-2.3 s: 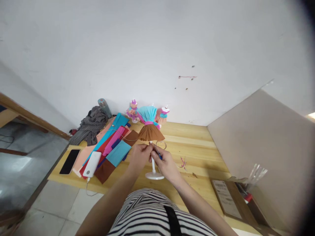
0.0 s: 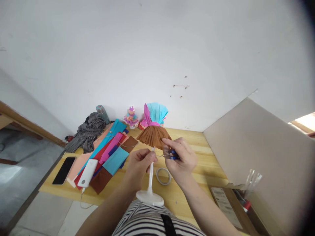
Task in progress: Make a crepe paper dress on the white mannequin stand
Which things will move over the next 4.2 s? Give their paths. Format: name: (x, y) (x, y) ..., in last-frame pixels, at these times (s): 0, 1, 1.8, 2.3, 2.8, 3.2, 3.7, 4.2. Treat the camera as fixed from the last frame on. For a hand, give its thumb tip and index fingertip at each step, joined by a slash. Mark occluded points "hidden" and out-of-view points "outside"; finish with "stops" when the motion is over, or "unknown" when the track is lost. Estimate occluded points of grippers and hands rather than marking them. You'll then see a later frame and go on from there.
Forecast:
white mannequin stand with crepe paper dress: (154, 138) (149, 136) (142, 140) stops
blue-handled thread snips: (172, 154) (174, 163) (165, 160) stops
left hand: (156, 152)/(156, 164) (152, 151)/(149, 161) (150, 151)/(147, 162) (152, 151)/(150, 159) stops
right hand: (169, 149)/(161, 140) (169, 164)/(161, 150) (163, 162)/(159, 159) (162, 161)/(159, 160) (160, 161)/(157, 159) (160, 161)/(156, 159) (160, 161)/(155, 164) (162, 160)/(155, 163)

